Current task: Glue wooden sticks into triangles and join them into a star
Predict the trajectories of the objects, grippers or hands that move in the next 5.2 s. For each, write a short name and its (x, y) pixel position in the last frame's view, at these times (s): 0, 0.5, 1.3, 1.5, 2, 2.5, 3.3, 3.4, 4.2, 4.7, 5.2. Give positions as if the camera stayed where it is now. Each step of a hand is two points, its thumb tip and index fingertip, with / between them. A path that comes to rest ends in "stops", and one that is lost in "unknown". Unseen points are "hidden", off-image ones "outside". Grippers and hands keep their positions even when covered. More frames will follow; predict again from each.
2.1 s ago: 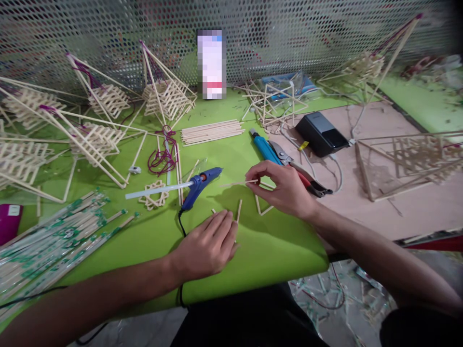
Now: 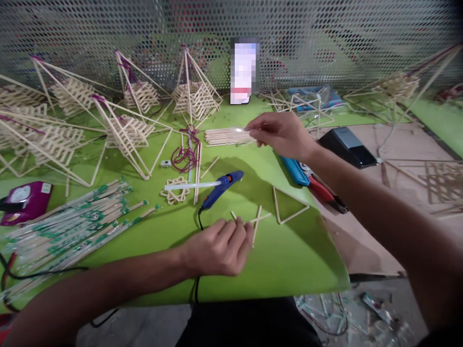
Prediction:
short wooden stick: (258, 219) (244, 200) (252, 207) (252, 207) (250, 212) stops
short wooden stick: (236, 219) (236, 219) (251, 231) (252, 227) (254, 213) stops
short wooden stick: (256, 227) (256, 227) (256, 227) (256, 224) (249, 215) stops
clear plastic wrapper: (239, 134) (281, 238) (289, 236) (291, 236) (296, 235) stops
left hand: (245, 234)/(251, 224) (240, 215)/(244, 212) (258, 260)/(254, 233) (259, 259)/(252, 235) (250, 233)/(254, 218) (251, 236)/(254, 222) (250, 233)/(255, 229) (250, 233)/(255, 229) (247, 232)/(255, 228) (249, 237)/(256, 231) (252, 238)/(256, 231)
right hand: (251, 133)/(247, 132) (283, 226)/(272, 230) (272, 250)/(266, 239) (268, 229)/(256, 219) (254, 213)/(248, 194) (253, 216)/(245, 200) (254, 212)/(248, 192) (253, 212)/(248, 191) (254, 211)/(248, 192) (254, 213)/(243, 197) (259, 205)/(250, 196)

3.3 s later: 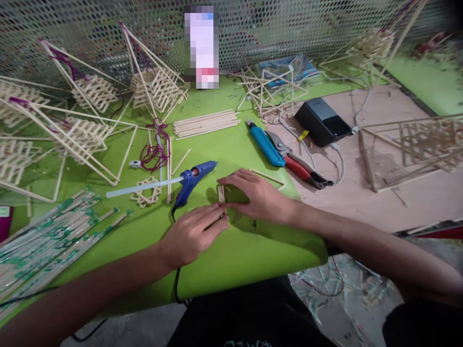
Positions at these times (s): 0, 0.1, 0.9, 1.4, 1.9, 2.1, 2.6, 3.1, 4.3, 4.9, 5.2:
short wooden stick: (221, 201) (221, 202) (221, 202) (221, 204) (221, 204) (223, 207) (229, 211) (229, 211) (233, 214) stops
short wooden stick: (218, 201) (219, 202) (219, 202) (219, 204) (218, 204) (220, 207) (222, 202) (217, 202) (213, 205) (211, 205) (208, 209)
short wooden stick: (224, 201) (224, 202) (224, 202) (223, 204) (224, 204) (225, 207) (233, 222) (235, 211) (226, 200) stops
left hand: (224, 226)/(230, 220) (224, 226)/(230, 220) (221, 225)/(230, 219) (223, 229)/(230, 222) (226, 230)/(230, 222) (225, 231)/(230, 224) (227, 234)/(229, 217) (225, 231)/(224, 221) (231, 235)/(235, 222) stops
right hand: (228, 203)/(219, 183) (227, 203)/(219, 182) (228, 202)/(219, 184) (227, 204)/(212, 190) (232, 195)/(220, 188) (231, 204)/(224, 203) (240, 223)/(237, 215) (240, 203)/(241, 202) (240, 196)/(235, 195) (239, 198)/(239, 198) (239, 198)/(240, 199)

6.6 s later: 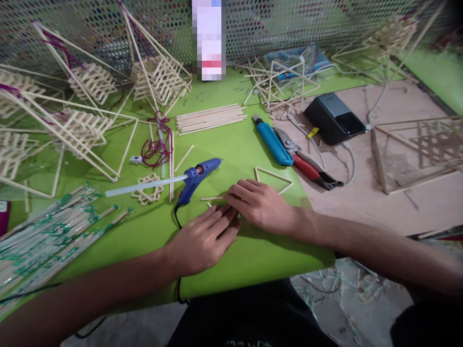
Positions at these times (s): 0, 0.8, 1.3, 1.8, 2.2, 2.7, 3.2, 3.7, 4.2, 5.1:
wooden stick triangle: (271, 184) (271, 184) (277, 183) (275, 177) (273, 177) (280, 180) (282, 181) (278, 176) stops
clear plastic wrapper: (262, 220) (262, 220) (262, 220) (269, 208) (270, 205) (268, 203) (265, 207) (266, 211) (264, 216) (262, 225)
right hand: (230, 202)/(226, 199) (272, 204)/(269, 204) (286, 201)/(278, 197) (284, 194)/(273, 185) (283, 195)/(271, 188) (290, 196)/(272, 192) (278, 198)/(259, 192) (267, 193)/(254, 186) (234, 202)/(230, 201) (238, 200)/(232, 200)

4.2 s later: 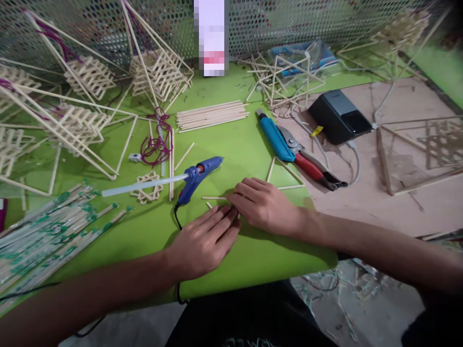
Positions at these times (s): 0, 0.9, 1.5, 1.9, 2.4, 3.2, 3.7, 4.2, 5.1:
short wooden stick: (210, 205) (210, 207) (216, 217) stops
right hand: (235, 202)/(231, 201) (239, 200)/(233, 200) (240, 202)/(232, 199) (241, 201)/(232, 198) (242, 201)/(232, 199) (252, 189)/(250, 190) (250, 198)/(248, 199) stops

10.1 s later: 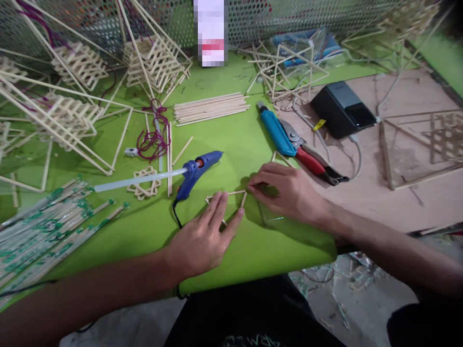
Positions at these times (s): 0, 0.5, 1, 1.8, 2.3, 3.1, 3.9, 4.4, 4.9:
short wooden stick: (216, 212) (215, 213) (215, 213) (215, 213) (215, 213) hidden (210, 204) (215, 215) (215, 215)
blue hot glue gun: (196, 169) (196, 169) (196, 169) (196, 169) (196, 169) (187, 165) (184, 147) (277, 70) outside
right hand: (253, 186)/(250, 190) (241, 191)/(237, 196) (240, 192)/(238, 195) (251, 185)/(247, 186) (251, 186)/(248, 188) (182, 182)/(190, 177) (185, 157)/(189, 159) (284, 64)/(275, 87) unknown

